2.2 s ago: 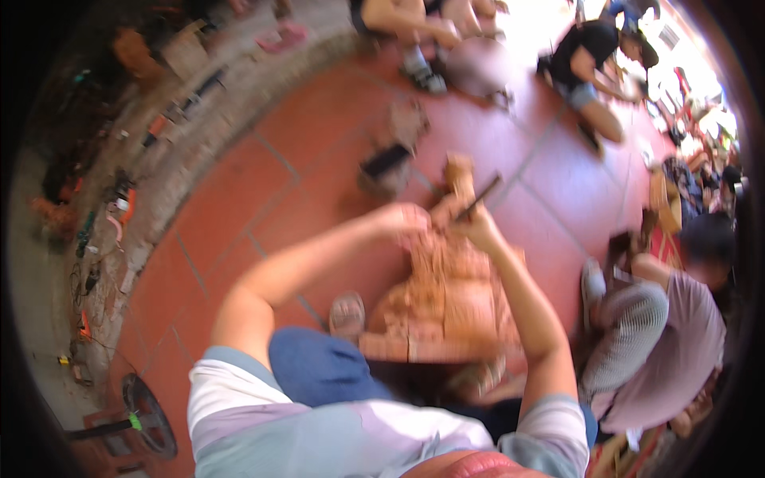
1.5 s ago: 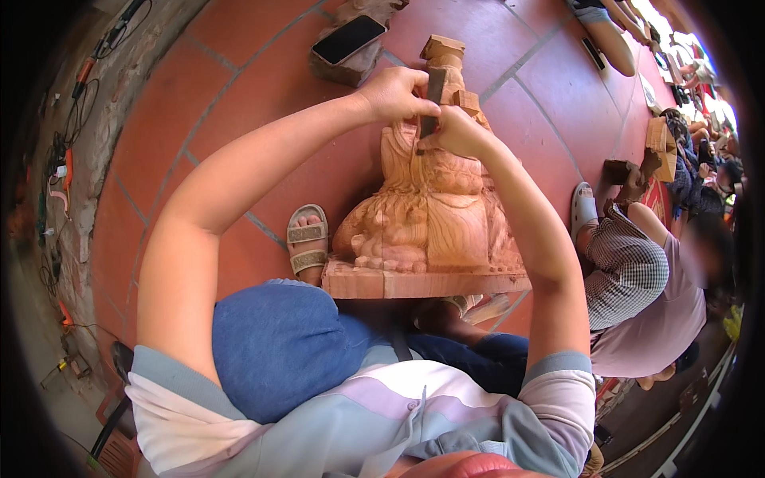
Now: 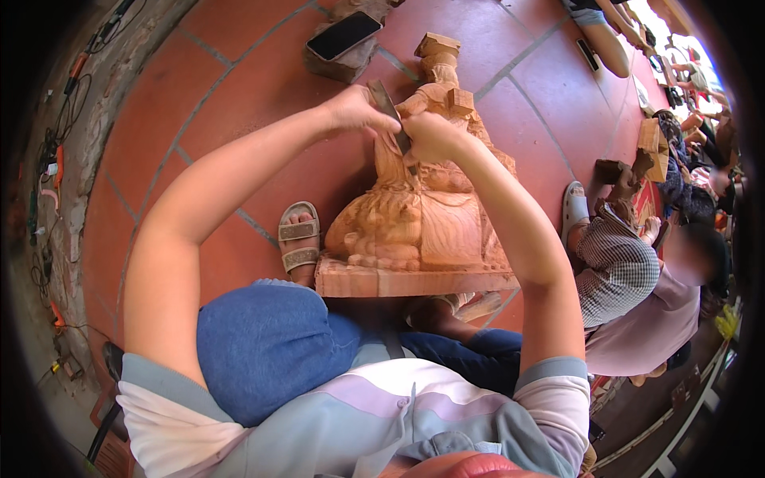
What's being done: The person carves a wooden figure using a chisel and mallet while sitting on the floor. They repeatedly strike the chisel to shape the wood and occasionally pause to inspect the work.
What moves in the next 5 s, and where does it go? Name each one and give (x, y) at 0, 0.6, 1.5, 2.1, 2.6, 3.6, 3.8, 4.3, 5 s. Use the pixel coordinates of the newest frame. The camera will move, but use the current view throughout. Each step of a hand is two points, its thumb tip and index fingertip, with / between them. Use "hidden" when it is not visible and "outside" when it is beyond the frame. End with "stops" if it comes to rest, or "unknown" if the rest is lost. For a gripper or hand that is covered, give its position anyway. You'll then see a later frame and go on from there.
flat metal chisel blade: (390, 116) (389, 124) (387, 103) (391, 92) (388, 120) (390, 109) (390, 85) (385, 117) (391, 116)
left hand: (399, 127)/(399, 118) (391, 131)/(391, 123) (395, 114)/(394, 110) (397, 106)/(386, 100) (395, 114)/(385, 112) (402, 113)/(394, 108) (396, 102)/(386, 98) (393, 123)/(386, 115) (394, 127)/(381, 122)
right hand: (412, 160)/(408, 142) (406, 160)/(402, 144) (401, 145)/(399, 131) (401, 139)/(401, 125) (399, 152)/(400, 133) (394, 143)/(399, 131) (392, 133)/(395, 120) (395, 153)/(394, 133) (398, 149)/(399, 137)

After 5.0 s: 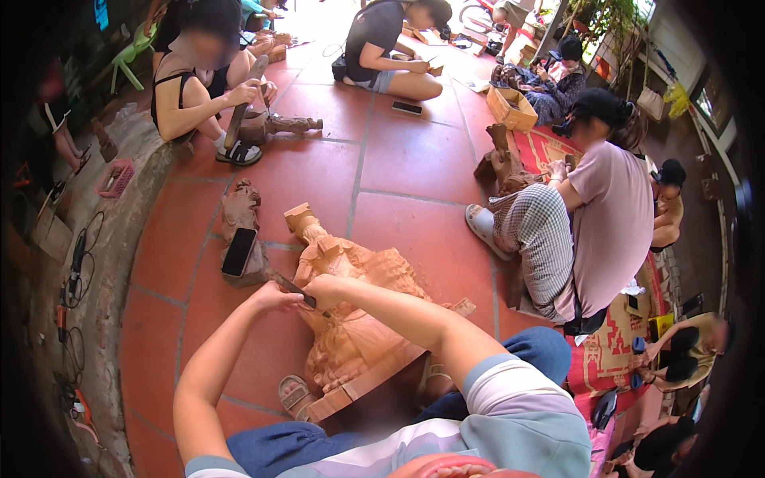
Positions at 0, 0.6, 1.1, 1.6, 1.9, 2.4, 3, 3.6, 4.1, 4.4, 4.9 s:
flat metal chisel blade: (294, 289) (297, 266) (296, 283) (299, 273) (296, 279) (299, 264) (291, 274) stops
left hand: (299, 295)/(292, 297) (302, 272)/(297, 273) (305, 289)/(300, 286) (304, 278)/(298, 275) (302, 281)/(298, 281) (303, 274)/(296, 274) (294, 284)/(292, 284) (300, 291)/(296, 294) (303, 286)/(301, 283) stops

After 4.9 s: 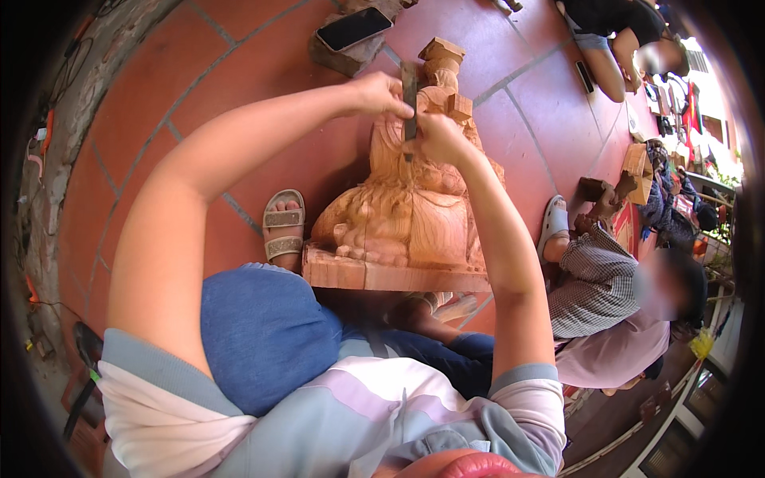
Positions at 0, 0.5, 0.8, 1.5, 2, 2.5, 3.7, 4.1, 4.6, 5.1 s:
flat metal chisel blade: (409, 105) (412, 101) (404, 102) (436, 132) (416, 126) (406, 127) (400, 111) (394, 102) (389, 99) (389, 92)
left hand: (411, 117)/(405, 111) (415, 120)/(400, 112) (407, 101)/(396, 97) (376, 127)/(374, 123) (381, 141)/(385, 133) (400, 136)/(399, 134) (398, 126)/(396, 119) (397, 119)/(397, 117) (393, 115)/(391, 111) (394, 114)/(391, 112)
right hand: (406, 146)/(413, 130) (406, 147)/(413, 133) (400, 133)/(403, 119) (407, 141)/(412, 135) (395, 164)/(401, 147) (387, 165)/(397, 151) (390, 140)/(392, 126) (390, 127)/(389, 121) stops

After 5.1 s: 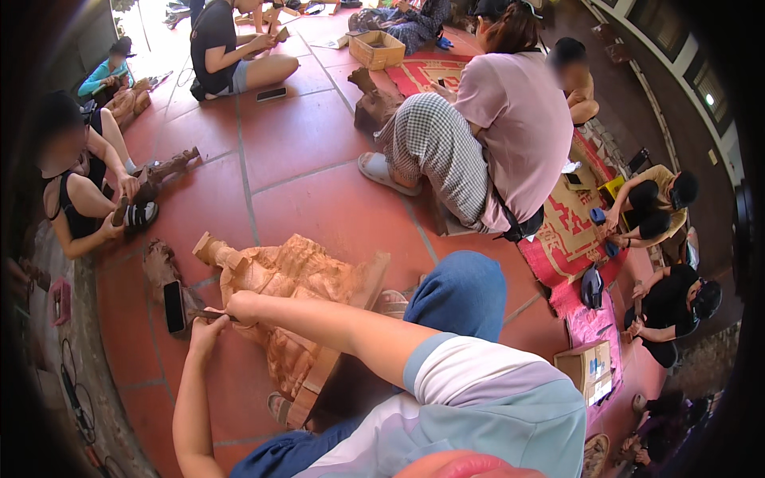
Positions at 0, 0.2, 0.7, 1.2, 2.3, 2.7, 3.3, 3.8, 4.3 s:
flat metal chisel blade: (213, 313) (209, 309) (212, 306) (212, 302) (233, 313) (220, 299) (209, 301) (205, 291) (218, 295)
left hand: (226, 318)/(225, 317) (218, 314)/(217, 315) (219, 310)/(218, 312) (218, 303)/(218, 309) (234, 311)/(233, 308) (225, 302)/(225, 303) (218, 309)/(215, 305) (217, 304)/(212, 298) (240, 309)/(235, 310)
right hand: (239, 322)/(237, 320) (232, 316)/(228, 316) (240, 319)/(231, 315) (239, 310)/(237, 307) (259, 317)/(248, 308) (246, 313)/(238, 303) (239, 318)/(231, 310) (230, 305)/(223, 301) (230, 307)/(227, 294)

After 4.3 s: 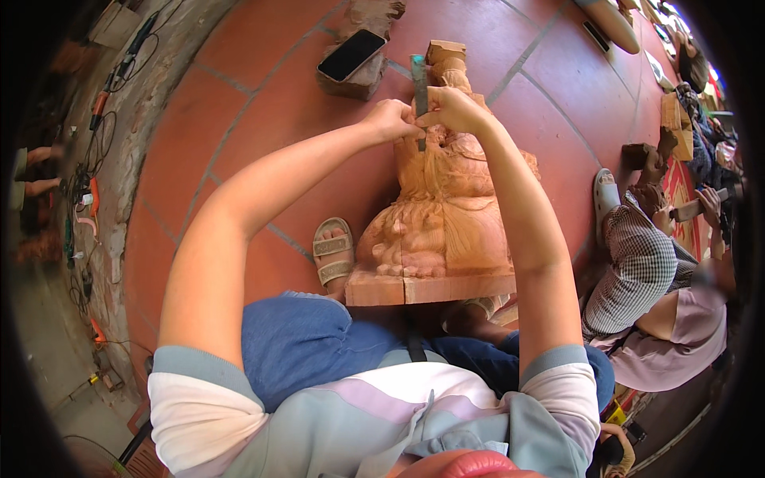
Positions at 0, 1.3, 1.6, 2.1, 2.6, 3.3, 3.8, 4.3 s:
flat metal chisel blade: (420, 100) (400, 94) (397, 92) (401, 90) (410, 95) (393, 89) (396, 94) (393, 86)
left hand: (421, 135)/(413, 128) (417, 132)/(409, 125) (414, 130)/(407, 121) (413, 124)/(407, 122) (411, 126)/(407, 125) (402, 122)/(404, 110) (407, 126)/(401, 124) (409, 121)/(400, 116)
right hand: (418, 123)/(429, 111) (408, 119)/(404, 110) (410, 119)/(409, 107) (413, 121)/(410, 108) (414, 122)/(419, 112) (389, 88)/(404, 83) (391, 100)/(404, 94) (397, 102)/(404, 88)

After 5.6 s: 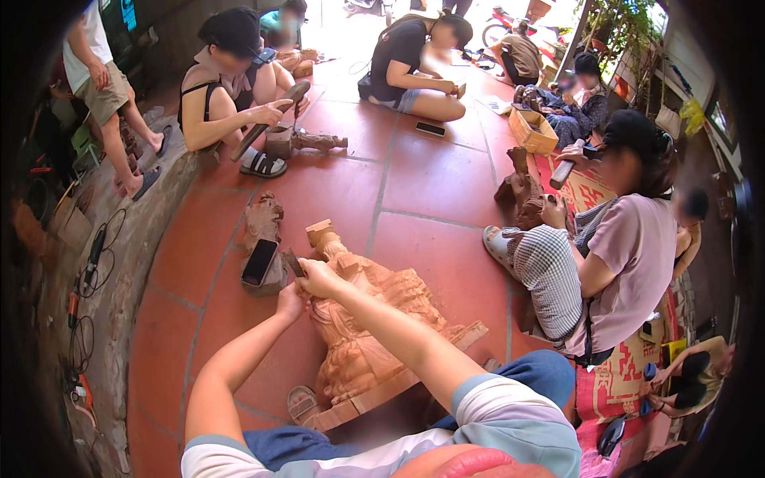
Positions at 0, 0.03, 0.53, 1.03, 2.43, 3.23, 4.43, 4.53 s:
left hand: (310, 292)/(310, 291) (308, 292)/(308, 291) (316, 292)/(310, 290) (317, 300)/(312, 296) (308, 294)/(307, 283) (291, 297)/(289, 285) (298, 285)/(298, 278) (298, 281)/(298, 274)
right hand: (299, 281)/(302, 273) (297, 282)/(301, 274) (298, 284)/(304, 271) (300, 291)/(306, 279) (290, 283)/(294, 277) (306, 299)/(305, 291) (310, 303)/(309, 291) (306, 298)/(307, 289)

